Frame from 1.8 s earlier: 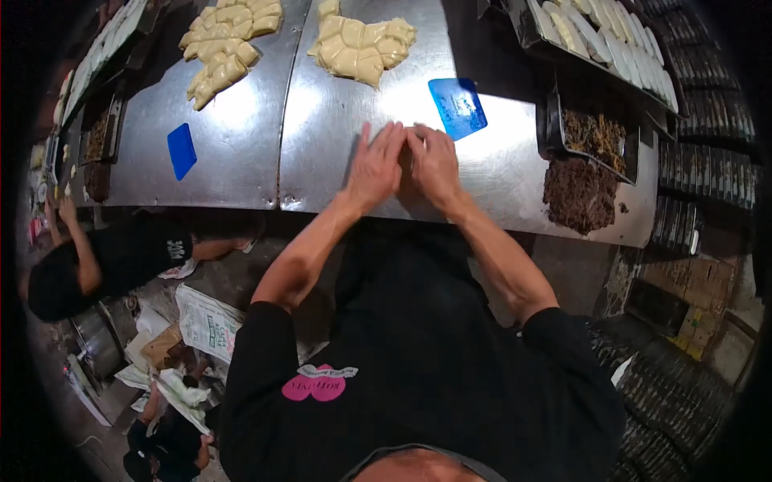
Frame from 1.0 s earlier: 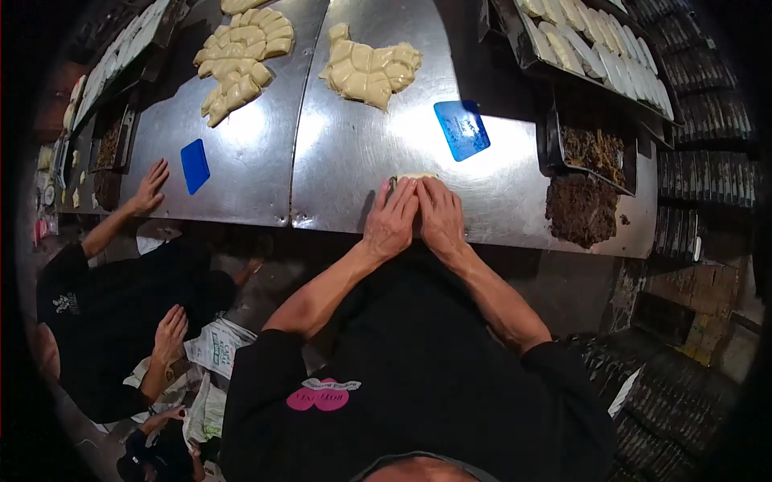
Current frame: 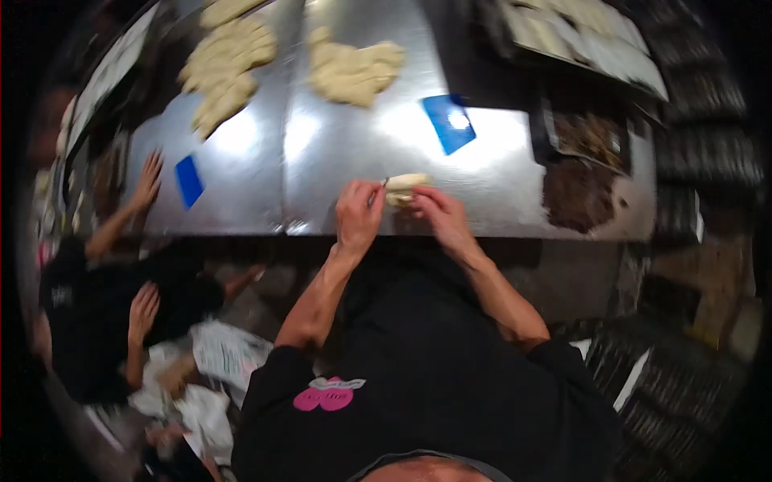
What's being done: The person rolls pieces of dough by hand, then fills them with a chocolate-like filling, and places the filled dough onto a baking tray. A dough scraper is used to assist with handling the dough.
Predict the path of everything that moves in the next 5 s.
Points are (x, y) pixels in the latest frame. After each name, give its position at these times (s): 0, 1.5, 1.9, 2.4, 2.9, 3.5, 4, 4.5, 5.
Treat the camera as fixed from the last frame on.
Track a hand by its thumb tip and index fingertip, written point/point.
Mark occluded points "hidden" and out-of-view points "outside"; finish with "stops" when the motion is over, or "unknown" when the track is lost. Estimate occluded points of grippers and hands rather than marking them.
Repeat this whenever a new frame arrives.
blue dough scraper: (449, 123) (449, 123) (449, 123) (449, 123) (449, 123) (449, 123) (447, 119) (411, 164) (421, 167)
piece of dough: (405, 187) (407, 184) (409, 193) (420, 214) (403, 170) (433, 178) (430, 180) stops
left hand: (370, 192)/(368, 187) (406, 223)/(409, 200) (403, 233)/(409, 215) (412, 224)/(410, 206) (386, 190)/(382, 176) (355, 208)/(354, 195) (421, 113)/(421, 111) (383, 190)/(384, 183) (396, 192)/(394, 181)
right hand: (419, 196)/(410, 191) (419, 216)/(413, 194) (419, 227)/(412, 206) (437, 221)/(429, 203) (402, 134)/(396, 113) (392, 154)/(389, 132) (464, 102)/(471, 94) (428, 177)/(431, 138) (437, 184)/(433, 149)

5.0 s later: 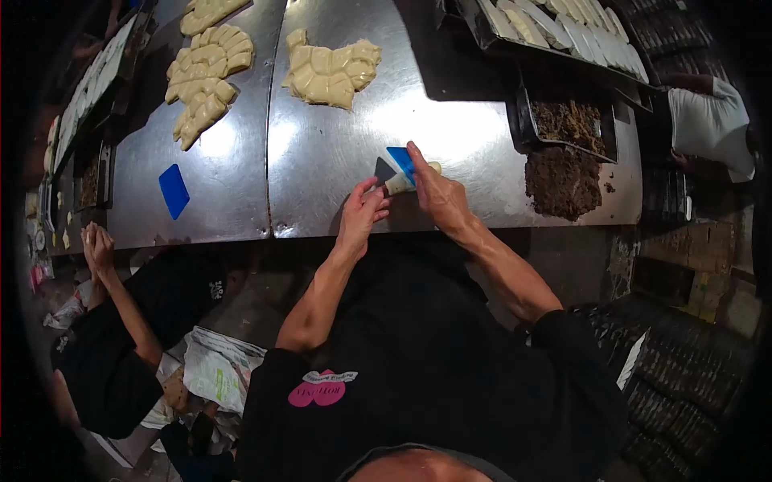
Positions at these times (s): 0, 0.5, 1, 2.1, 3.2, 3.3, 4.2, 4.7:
blue dough scraper: (403, 164) (427, 146) (469, 136) stops
piece of dough: (408, 180) (412, 177) (415, 177) (538, 15) (549, 21) (545, 23) (548, 29) (548, 29)
piece of dough: hidden hidden hidden hidden hidden hidden (368, 45) (355, 56)
left hand: (379, 191)/(376, 180) (382, 192)/(377, 180) (377, 195)/(372, 185) (412, 208)/(407, 198) (536, 37)/(534, 31) (537, 37)/(536, 31) (381, 192)/(380, 184) (316, 136)/(314, 124)
right hand: (419, 180)/(413, 145) (443, 159)/(445, 125) (438, 165)/(431, 136) (544, 16)/(540, 12) (552, 21)/(542, 16) (542, 24)/(539, 15) (384, 47)/(386, 30) (351, 54)/(365, 49)

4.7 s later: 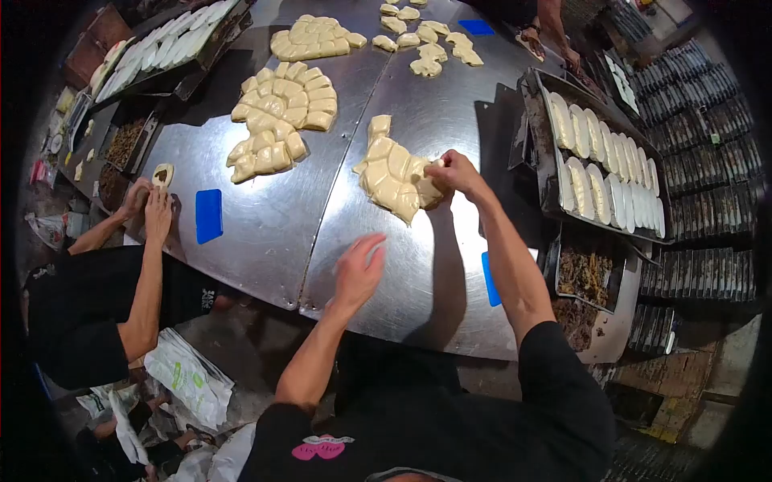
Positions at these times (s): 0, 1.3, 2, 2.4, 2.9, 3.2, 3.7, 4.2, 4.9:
piece of dough: (432, 172) (480, 269) (440, 283) (440, 275) (443, 281) (438, 279) (442, 265) (442, 280) (442, 280)
lump of chocolate filling: hidden hidden hidden hidden (533, 342) (444, 258) stops
left hand: (381, 251)/(381, 237) (477, 248)/(468, 264) (423, 276)/(420, 258) (458, 293)/(455, 260) (444, 337)/(453, 304) (438, 335)/(444, 309) (435, 281)/(441, 254) (438, 314)/(447, 283) (426, 341)/(441, 311)
right hand: (429, 171)/(441, 167) (506, 244)/(479, 262) (414, 333)/(429, 311) (537, 351)/(547, 349) (534, 344)/(532, 342) (454, 269)/(450, 259) (447, 278)/(448, 259) (565, 270)/(570, 278) (557, 270)/(558, 261)

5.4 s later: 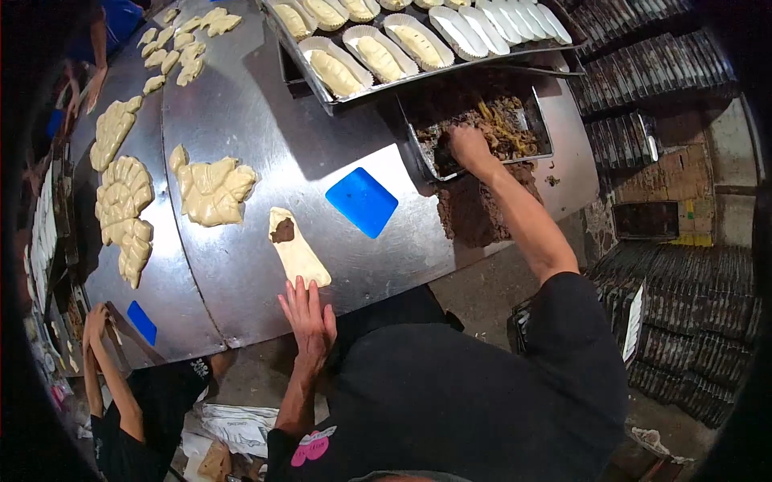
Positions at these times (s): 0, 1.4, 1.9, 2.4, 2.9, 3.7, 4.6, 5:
piece of dough: (298, 251) (295, 262) (297, 258) (296, 262) (294, 261) (310, 284) (292, 276) (329, 267)
left hand: (326, 309)/(311, 283) (274, 242)/(266, 230) (266, 233)/(265, 215) (277, 274)/(273, 253) (291, 297)/(290, 280) (305, 315)/(306, 305) (278, 300)/(272, 278) (277, 308)/(283, 285)
right hand: (453, 139)/(455, 136) (282, 232)/(271, 225) (285, 230)/(269, 211) (302, 263)/(290, 250) (307, 285)/(293, 268) (327, 308)/(313, 296) (281, 253)/(270, 237) (281, 267)/(272, 248)

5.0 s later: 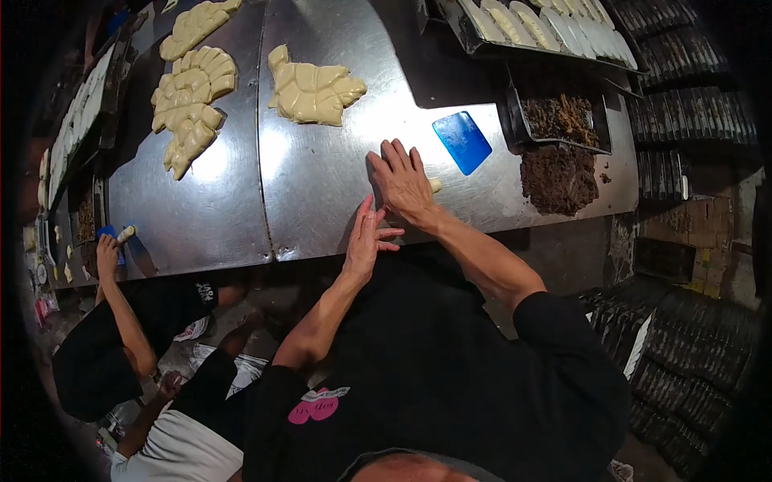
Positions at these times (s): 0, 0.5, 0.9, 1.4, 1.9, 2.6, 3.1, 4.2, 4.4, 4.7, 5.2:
blue dough scraper: (462, 142) (456, 143) (422, 165) (401, 176) (430, 168) (481, 153) stops
piece of dough: (425, 187) (435, 186) (435, 186) (406, 195) (414, 194) (404, 199) (580, 60) (562, 34) stops
piece of dough: hidden hidden hidden hidden hidden hidden hidden (345, 92) (341, 94) (364, 95) (449, 121)
left hand: (368, 211)/(370, 196) (434, 132)/(433, 130) (365, 194)/(360, 184) (382, 210)/(380, 200) (384, 207)/(381, 200) (385, 211)/(381, 196) (425, 150)/(420, 135) (327, 167)/(324, 158) (320, 147)/(312, 132) (342, 126)/(332, 99) (442, 117)/(446, 107)
right hand: (377, 175)/(374, 153) (476, 132)/(484, 124) (434, 178)/(438, 148) (415, 193)/(417, 185) (442, 183)/(446, 173) (416, 201)/(404, 184) (583, 55)/(576, 50) (342, 85)/(351, 78) (338, 96)/(345, 96) (368, 86)/(372, 80) (456, 122)/(452, 102)

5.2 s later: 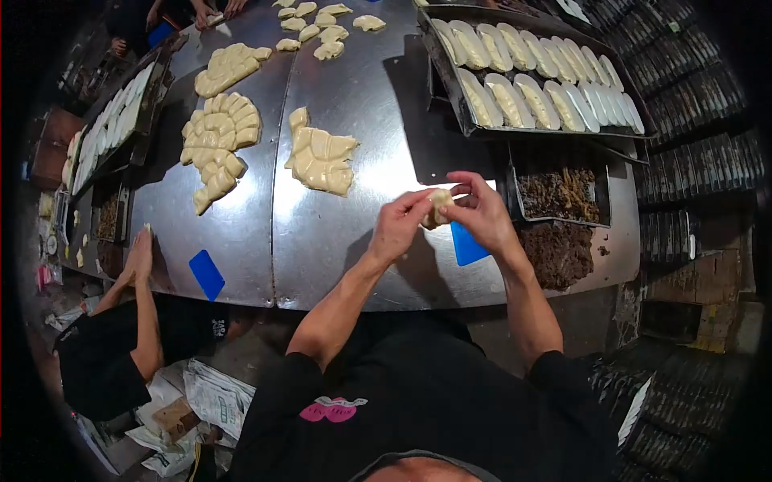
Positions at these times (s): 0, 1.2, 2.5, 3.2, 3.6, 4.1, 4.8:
piece of dough: (438, 206) (401, 229) (397, 247) stops
yellow-brown strip of filling: hidden hidden hidden (568, 180) (542, 184) (400, 209) (389, 216)
left hand: (429, 204)/(436, 193) (367, 244)/(365, 229) (386, 250)/(379, 224) (342, 255)/(334, 235) (362, 261)/(354, 238) (378, 231)/(372, 214) (378, 220)/(380, 206)
right hand: (440, 211)/(440, 190) (401, 282)/(409, 268) (401, 228)/(396, 216) (554, 199)/(560, 196) (547, 188)/(547, 190) (415, 215)/(413, 208) (405, 222)/(396, 203)

